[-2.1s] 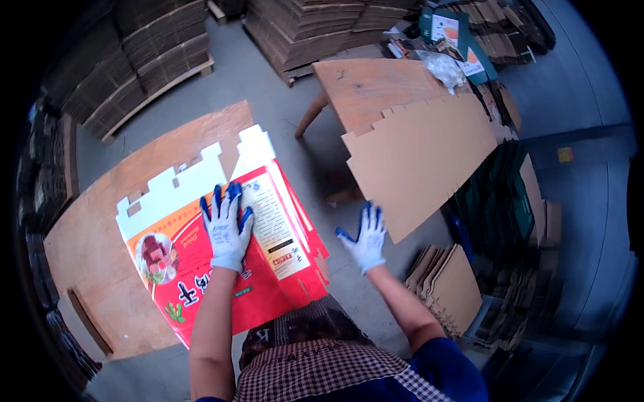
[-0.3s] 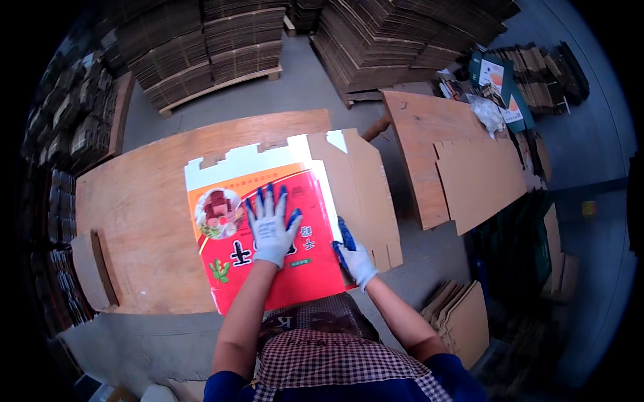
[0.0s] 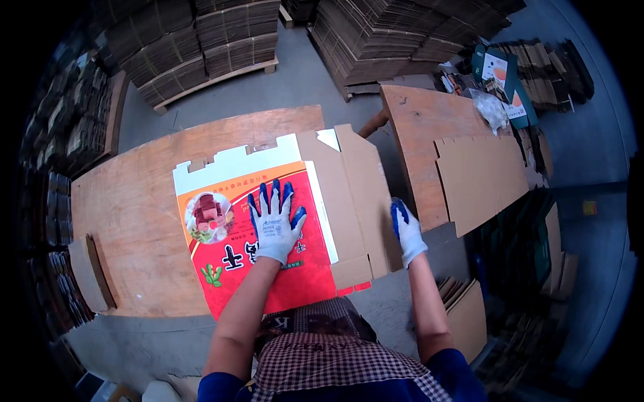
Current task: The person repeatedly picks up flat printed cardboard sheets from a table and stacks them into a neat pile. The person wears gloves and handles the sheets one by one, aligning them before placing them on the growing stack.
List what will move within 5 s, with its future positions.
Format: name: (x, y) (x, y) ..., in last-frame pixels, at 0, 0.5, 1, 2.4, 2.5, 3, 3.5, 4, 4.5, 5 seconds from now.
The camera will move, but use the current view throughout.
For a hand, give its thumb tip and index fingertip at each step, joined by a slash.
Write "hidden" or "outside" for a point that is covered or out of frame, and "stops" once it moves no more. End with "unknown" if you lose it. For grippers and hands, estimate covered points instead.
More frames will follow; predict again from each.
red printed cardboard sheet: (282, 223) (266, 223) (268, 223) (270, 225) (270, 225) (270, 225) hidden hidden hidden hidden
red printed cardboard sheet: (483, 178) (483, 178) (483, 178) (494, 180) (479, 188) (312, 211) (263, 230) (271, 224) (257, 219) (264, 222)
left hand: (302, 216)/(288, 189) (301, 217)/(286, 192) (312, 193)/(306, 170) (283, 239)/(265, 203) (248, 239)/(220, 213) (197, 237)/(189, 233) (228, 230)/(205, 212) (295, 220)/(280, 194) (299, 221)/(282, 195) (302, 191)/(298, 171)
right hand: (395, 206)/(395, 199) (312, 202)/(312, 177) (313, 217)/(316, 194) (452, 221)/(461, 198) (496, 222)/(509, 195) (447, 235)/(449, 201) (337, 245)/(338, 224) (387, 193)/(383, 184) (307, 199)/(304, 176) (304, 216)/(306, 190)

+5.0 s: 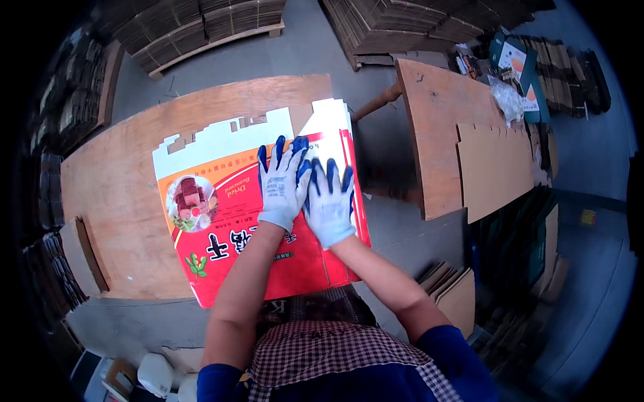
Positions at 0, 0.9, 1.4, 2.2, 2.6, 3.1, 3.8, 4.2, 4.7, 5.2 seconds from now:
red printed cardboard sheet: (260, 209) (232, 188) (232, 188) (232, 188) hidden hidden hidden hidden hidden hidden
red printed cardboard sheet: (495, 166) (490, 173) (481, 182) (301, 218) (265, 221) (268, 212) (262, 206) (261, 204) (264, 207) (281, 210)
left hand: (305, 170)/(302, 147) (287, 171)/(277, 141) (300, 186)/(290, 149) (189, 215)/(175, 210) (195, 214)/(180, 207) (264, 208)/(240, 179) (305, 209)/(288, 174) (303, 209)/(288, 176) (307, 179)/(305, 152) (300, 181)/(294, 152)
right hand: (306, 197)/(310, 168) (419, 200)/(443, 194) (413, 225)/(422, 206) (431, 257)/(454, 197) (336, 237)/(345, 204) (319, 233)/(331, 204) (337, 170)/(339, 145) (315, 175)/(319, 145) (305, 222)/(312, 195) (410, 223)/(432, 205)

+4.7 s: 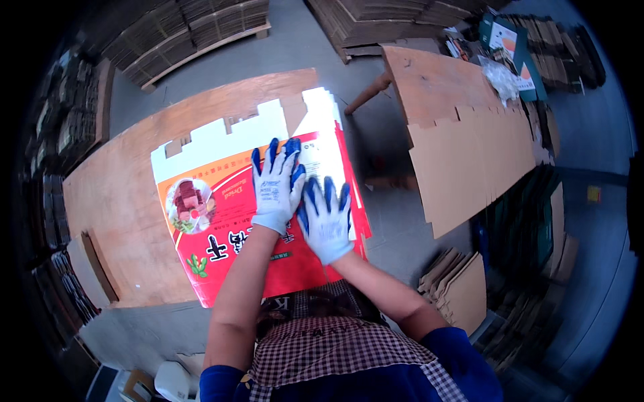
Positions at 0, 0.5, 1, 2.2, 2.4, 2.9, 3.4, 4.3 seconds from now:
red printed cardboard sheet: (259, 203) (276, 206) (276, 206) hidden hidden hidden hidden hidden
red printed cardboard sheet: (473, 163) (486, 161) (521, 179) (268, 202) (271, 197) (260, 200) (259, 201) (260, 192)
left hand: (299, 172)/(294, 146) (293, 175)/(284, 147) (219, 207)/(187, 193) (297, 196)/(275, 163) (299, 197)/(279, 164) (299, 199)/(279, 166) (302, 169)/(297, 144) (284, 175)/(274, 145)
right hand: (302, 215)/(306, 188) (411, 210)/(433, 190) (536, 199)/(546, 172) (334, 224)/(338, 201) (394, 176)/(399, 167) (306, 174)/(309, 144) (307, 179)/(309, 150) (454, 164)/(465, 168)

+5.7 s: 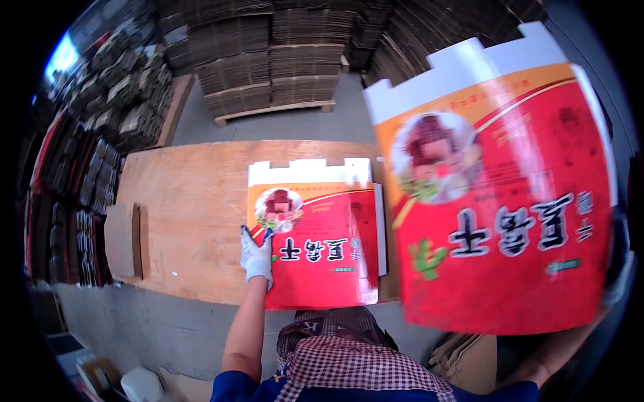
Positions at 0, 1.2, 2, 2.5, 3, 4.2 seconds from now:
red printed cardboard sheet: (498, 191) (328, 237) (313, 244) (310, 240) (310, 240) hidden
red printed cardboard sheet: hidden (492, 219) (492, 219) (492, 219) (496, 225) (331, 236)
left hand: (266, 234)/(238, 228) (347, 229)/(338, 203) (361, 217)/(361, 196) (355, 213)/(353, 194) (341, 212)/(341, 191) (258, 231)/(246, 223)
right hand: (600, 218)/(600, 189) (426, 230)/(425, 222) (363, 219)/(364, 200) (391, 277)/(401, 257) (456, 266)/(460, 252) (382, 267)/(392, 246)

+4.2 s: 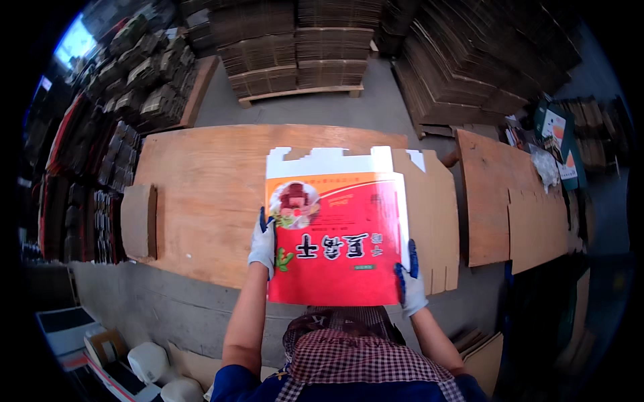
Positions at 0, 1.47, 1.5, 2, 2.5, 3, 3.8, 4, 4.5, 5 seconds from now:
red printed cardboard sheet: (538, 229) (538, 229) (538, 229) (538, 229) (540, 221) (529, 230) (559, 223) (440, 217) (341, 232) (356, 225)
left hand: (272, 220)/(262, 211) (385, 211)/(385, 190) (385, 208)/(386, 188) (381, 206)/(381, 182) (373, 207)/(371, 182) (373, 209)/(373, 181) (285, 224)/(256, 215) (279, 225)/(253, 218) (265, 223)/(258, 218) (375, 228)/(363, 198)
right hand: (398, 265)/(411, 243) (385, 213)/(389, 192) (384, 214)/(388, 193) (402, 291)/(412, 270) (498, 234)/(508, 240) (460, 270)/(472, 253) unknown

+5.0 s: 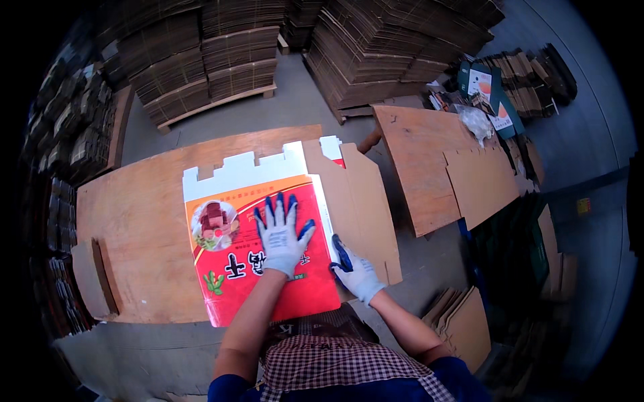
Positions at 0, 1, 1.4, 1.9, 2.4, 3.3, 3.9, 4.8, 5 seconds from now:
red printed cardboard sheet: (284, 231) (275, 234) (275, 233) (273, 237) (275, 234) (267, 226) stops
red printed cardboard sheet: (483, 184) (483, 184) (483, 184) (483, 184) (483, 184) (494, 183) (496, 186) (472, 177) (333, 204)
left hand: (310, 228)/(291, 200) (312, 226)/(302, 202) (310, 210)/(307, 189) (317, 218)/(317, 197) (315, 215)/(315, 194) (303, 219)/(296, 188) (303, 217)/(297, 186) (229, 237)/(195, 222) (212, 240)/(195, 239)
right hand: (334, 266)/(337, 238) (322, 215)/(324, 194) (317, 217)/(328, 189) (320, 220)/(328, 193) (313, 277)/(320, 253) (452, 221)/(456, 208) (452, 223)/(457, 208) (573, 260)/(572, 239) (461, 243)/(453, 225)

